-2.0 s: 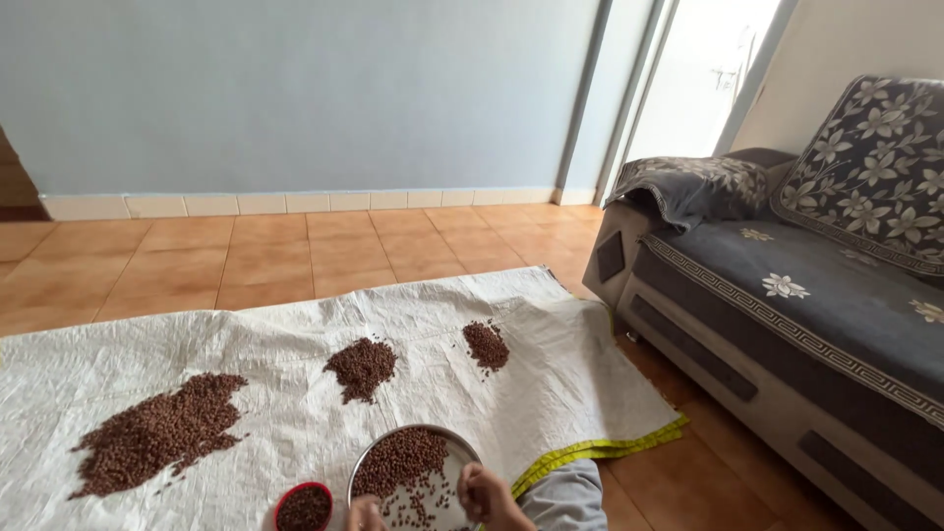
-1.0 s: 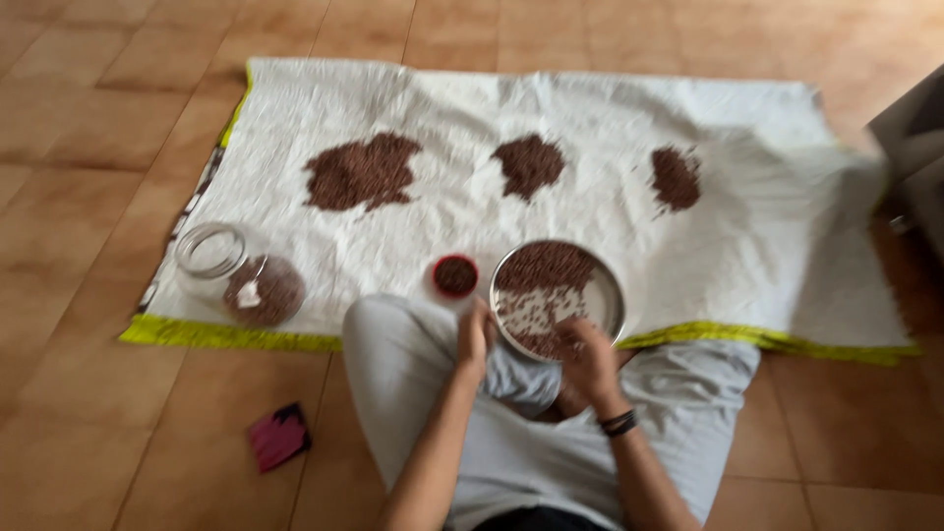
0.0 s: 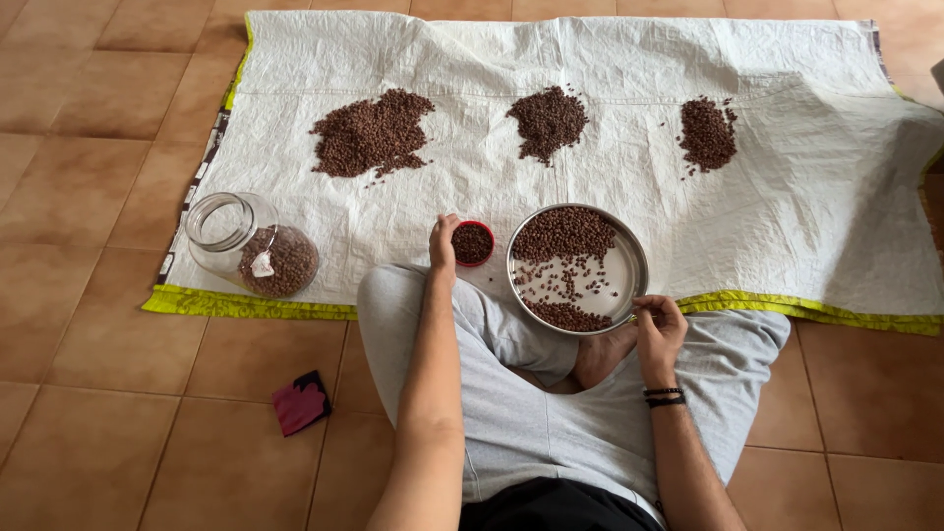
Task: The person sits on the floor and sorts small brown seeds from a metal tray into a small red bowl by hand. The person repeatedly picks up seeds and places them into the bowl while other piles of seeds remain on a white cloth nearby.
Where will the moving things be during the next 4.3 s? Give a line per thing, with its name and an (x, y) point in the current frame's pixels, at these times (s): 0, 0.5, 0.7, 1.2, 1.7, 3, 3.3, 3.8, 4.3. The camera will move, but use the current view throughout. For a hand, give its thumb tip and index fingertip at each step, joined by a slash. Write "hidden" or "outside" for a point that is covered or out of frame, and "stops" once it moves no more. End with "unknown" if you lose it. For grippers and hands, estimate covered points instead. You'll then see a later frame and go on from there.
round metal tray: (577, 270) (573, 274) (571, 274) (566, 273) (559, 275) stops
left hand: (439, 214)/(452, 212) (479, 270)/(482, 272) (482, 271)/(485, 273) (471, 244)/(461, 236) (497, 274)/(491, 267) (496, 278)/(488, 260) (497, 278)/(490, 262) stops
right hand: (641, 305)/(638, 301) (631, 308)/(629, 303) (624, 310)/(621, 306) (599, 314)/(593, 296) (590, 310)/(565, 298) (534, 270)/(530, 265) (531, 274)/(529, 269) stops

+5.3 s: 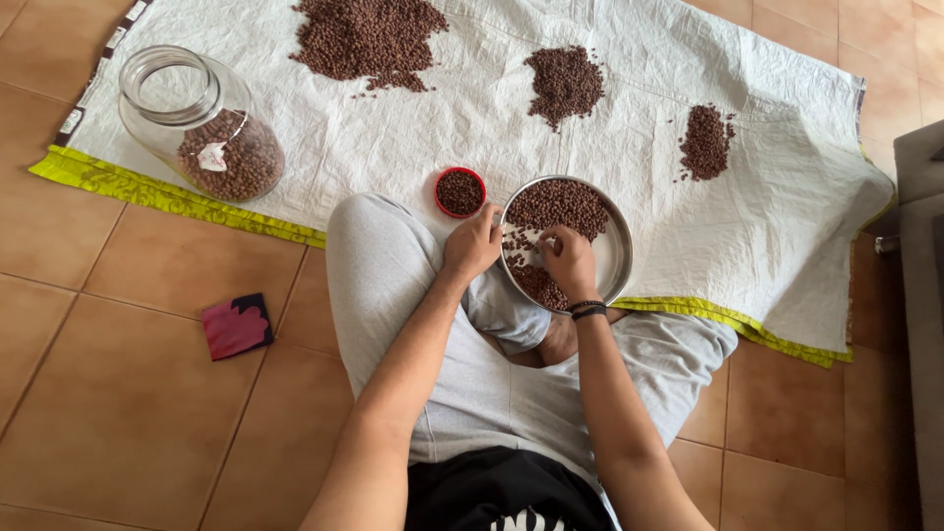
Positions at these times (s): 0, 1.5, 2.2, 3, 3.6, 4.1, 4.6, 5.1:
left hand: (501, 227)/(499, 210) (506, 228)/(503, 211) (491, 207)/(493, 240) (502, 225)/(496, 226) (506, 228)/(502, 230) (499, 213)/(509, 236) (500, 214)/(505, 236) (506, 225)/(504, 229)
right hand: (543, 243)/(545, 239) (557, 252)/(554, 246) (538, 222)/(532, 209) (548, 253)/(540, 238) (530, 256)/(524, 249) (529, 248)/(526, 240) (541, 246)/(536, 230) (527, 241)/(525, 234)

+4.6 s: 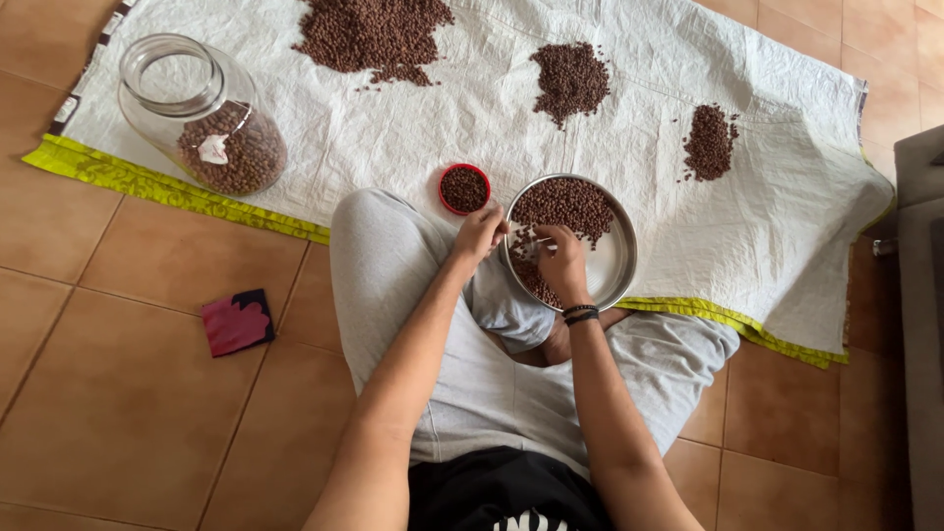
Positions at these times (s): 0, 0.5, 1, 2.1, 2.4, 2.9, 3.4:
right hand: (541, 244)/(536, 228) (528, 239)/(526, 231) (536, 235)/(533, 230) (541, 248)/(537, 242) (526, 265)/(522, 258) (588, 260)/(584, 253) (584, 264)/(582, 256)

